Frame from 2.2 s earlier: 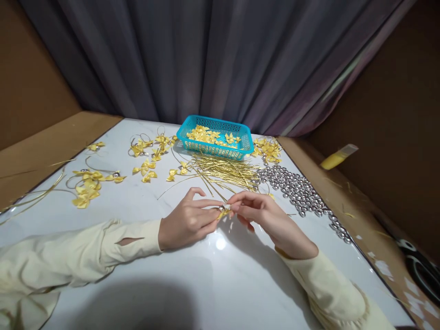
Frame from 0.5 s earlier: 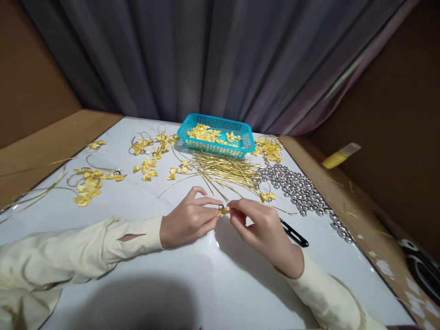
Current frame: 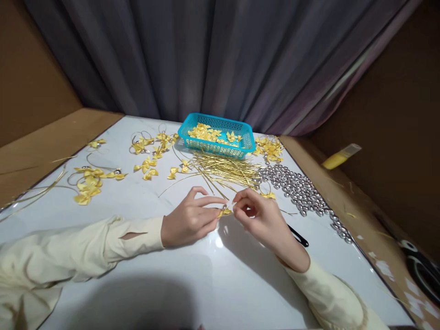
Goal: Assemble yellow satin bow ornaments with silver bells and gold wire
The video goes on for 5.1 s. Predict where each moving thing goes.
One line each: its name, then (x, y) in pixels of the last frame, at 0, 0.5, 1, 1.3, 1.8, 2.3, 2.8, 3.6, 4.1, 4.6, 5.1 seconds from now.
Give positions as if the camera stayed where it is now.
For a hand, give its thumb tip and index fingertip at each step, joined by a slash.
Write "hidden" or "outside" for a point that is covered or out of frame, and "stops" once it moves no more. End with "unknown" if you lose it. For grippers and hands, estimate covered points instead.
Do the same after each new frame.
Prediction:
yellow satin bow with silver bell and gold wire loop: (225, 212) (222, 208) (220, 199) (219, 197) (222, 200) (224, 200) (227, 200) (228, 199) (226, 197) (226, 196) (221, 191)
left hand: (218, 214)/(221, 223) (220, 208)/(220, 220) (218, 201)/(220, 213) (217, 199)/(218, 212) (221, 202)/(222, 217) (222, 205)/(228, 218) (221, 206)/(226, 222) (226, 205)/(228, 211) (222, 201)/(226, 206) (223, 202)/(224, 207) (221, 196)/(221, 203)
right hand: (237, 210)/(234, 208) (232, 221)/(226, 226) (232, 210)/(233, 212) (223, 212)/(230, 199) (222, 210)/(227, 208) (222, 211)/(221, 228) (220, 211)/(217, 224) (222, 210)/(225, 228) (219, 209)/(220, 226) (219, 208)/(221, 224) (230, 198)/(230, 199)

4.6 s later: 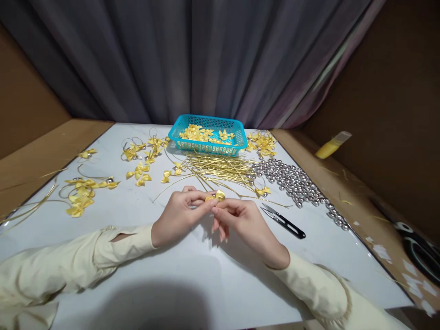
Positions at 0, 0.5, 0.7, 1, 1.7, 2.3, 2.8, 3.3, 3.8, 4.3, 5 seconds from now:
yellow satin bow with silver bell and gold wire loop: (217, 195) (212, 191) (218, 209) (214, 217) (220, 219) (221, 222) (221, 226) (219, 230) stops
left hand: (215, 202)/(217, 206) (213, 195)/(214, 202) (217, 211)/(219, 220) (218, 219)/(213, 233) (219, 221)/(222, 229) (220, 226)/(223, 232) (220, 230)/(220, 241) (218, 233)/(217, 240) (220, 235)/(215, 242) stops
right hand: (210, 208)/(214, 224) (221, 196)/(222, 198) (221, 199)/(230, 210) (215, 208)/(223, 223) (226, 192)/(235, 209) (238, 179)/(241, 191) (223, 208)/(236, 216) (229, 224)/(223, 234) (231, 223)/(224, 236) (237, 222)/(229, 240) (231, 221)/(226, 234)

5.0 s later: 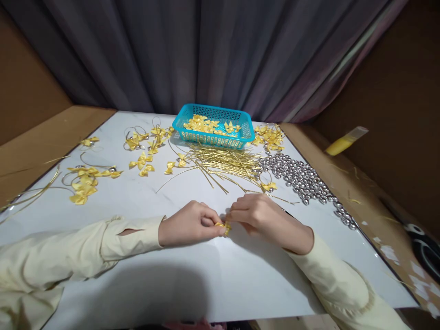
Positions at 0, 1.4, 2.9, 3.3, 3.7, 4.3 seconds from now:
black thread snips: (289, 214) (289, 214) hidden (287, 218) (283, 213) (250, 231)
left hand: (225, 231)/(222, 235) (227, 219)/(221, 234) (226, 214)/(228, 209) (226, 219)/(228, 219) (228, 215)/(225, 216) (228, 212)/(227, 215)
right hand: (237, 215)/(231, 228) (246, 214)/(239, 223) (238, 205)/(230, 213) (279, 220)/(289, 220) (293, 219)/(286, 218) (246, 236)/(239, 231)

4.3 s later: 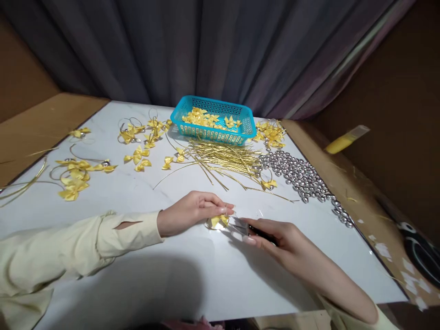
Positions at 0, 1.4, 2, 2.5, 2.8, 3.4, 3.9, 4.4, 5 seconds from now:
yellow satin bow with silver bell and gold wire loop: (219, 221) (214, 219) (210, 216) (208, 211) (199, 214) (201, 212) (192, 227) (204, 216) (203, 213)
black thread snips: (252, 230) (236, 221) (267, 226) (278, 232) stops
left hand: (229, 210)/(228, 213) (228, 208)/(233, 208) (205, 174)/(205, 182) (187, 206)/(203, 205) (196, 223)/(208, 202) (196, 214)/(200, 194) (191, 215)/(200, 190) (189, 199)/(192, 190) (202, 217)/(204, 217)
right hand: (247, 234)/(239, 229) (228, 220)/(227, 229) (259, 225)/(258, 226) (217, 236)/(209, 233) (203, 219)/(198, 214) (207, 209)/(206, 196) (201, 206)/(205, 212) (213, 203)/(214, 210) (213, 200)/(212, 212)

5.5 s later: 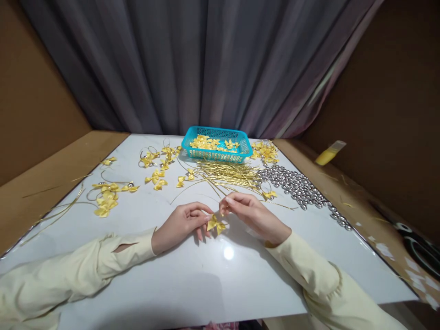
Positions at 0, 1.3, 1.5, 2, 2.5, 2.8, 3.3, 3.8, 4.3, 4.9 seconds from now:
yellow satin bow with silver bell and gold wire loop: (217, 224) (213, 221) (212, 219) (211, 216) (211, 218) (211, 219) (210, 222) stops
left hand: (213, 216)/(213, 216) (208, 224)/(211, 217) (207, 221)/(211, 217) (205, 219)/(209, 225) (205, 224)/(201, 230) (203, 225)/(201, 231) (204, 229)/(204, 233) (204, 230)/(206, 233) (209, 231)/(208, 236) (208, 223)/(206, 237)
right hand: (226, 200)/(223, 211) (218, 222)/(216, 222) (220, 219)/(216, 219) (224, 219)/(217, 210) (220, 230)/(217, 237) (223, 232)/(219, 240) (219, 233)/(213, 232) (221, 226)/(215, 228) (220, 226)/(211, 230) (220, 226)/(216, 228)

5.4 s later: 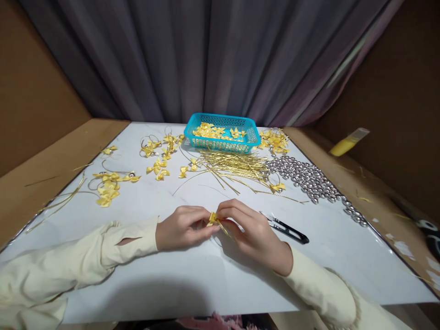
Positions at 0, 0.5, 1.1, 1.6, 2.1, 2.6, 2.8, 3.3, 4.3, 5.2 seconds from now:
yellow satin bow with silver bell and gold wire loop: (213, 219) (215, 219) (215, 214) (215, 214) (215, 215) (215, 215) (215, 215) (212, 214) (217, 206) (220, 209)
left hand: (218, 226)/(212, 227) (217, 226)/(212, 229) (213, 220)/(214, 223) (210, 213)/(212, 224) (210, 215)/(210, 229) (210, 215)/(210, 227) (210, 217)/(210, 229) (212, 218)/(208, 224) (210, 213)/(213, 217) (212, 215)/(216, 215)
right hand: (225, 220)/(218, 224) (227, 219)/(222, 224) (225, 214)/(219, 218) (228, 214)/(219, 217) (227, 217)/(213, 218) (229, 223)/(213, 219) (228, 222)/(213, 220) (223, 222)/(213, 219) (227, 213)/(220, 202) (229, 217)/(227, 209)

